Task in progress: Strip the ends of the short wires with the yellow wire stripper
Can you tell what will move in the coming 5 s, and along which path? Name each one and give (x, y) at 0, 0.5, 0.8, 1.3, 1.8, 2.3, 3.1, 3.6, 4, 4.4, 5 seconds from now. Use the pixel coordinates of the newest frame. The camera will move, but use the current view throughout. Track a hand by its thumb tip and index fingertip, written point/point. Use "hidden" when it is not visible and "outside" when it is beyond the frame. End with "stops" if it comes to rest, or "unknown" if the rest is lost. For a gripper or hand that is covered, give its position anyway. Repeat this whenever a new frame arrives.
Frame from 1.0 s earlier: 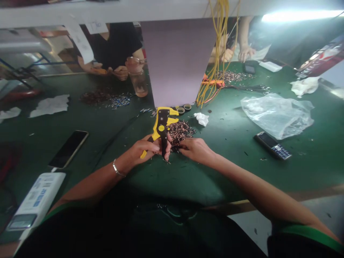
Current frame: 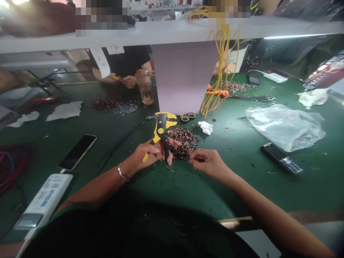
yellow and black wire stripper: (161, 132) (162, 136) (162, 136) (171, 147) (172, 149) (172, 149) (171, 149) (171, 150) (171, 150) (170, 147) (165, 136)
short dark wire: (190, 160) (176, 160) (190, 148) (197, 142) (196, 142) (196, 144) (195, 144) (195, 144) (195, 144) (194, 144) (182, 158)
left hand: (158, 153)/(170, 144) (160, 158)/(171, 148) (160, 160)/(173, 148) (163, 169)/(180, 161) (164, 172)/(180, 163) (165, 172)/(180, 163) (166, 173)/(178, 164) (170, 172)/(176, 165) (174, 172)/(174, 167) (171, 169)/(172, 163) (171, 157)/(172, 147)
right hand: (193, 163)/(192, 164) (178, 164)/(175, 166) (192, 151)/(189, 151) (200, 145)/(196, 145) (199, 146)/(194, 147) (199, 147)/(193, 148) (199, 147)/(193, 147) (199, 147)/(193, 147) (199, 147)/(194, 146) (197, 147)/(193, 148) (186, 159)/(181, 162)

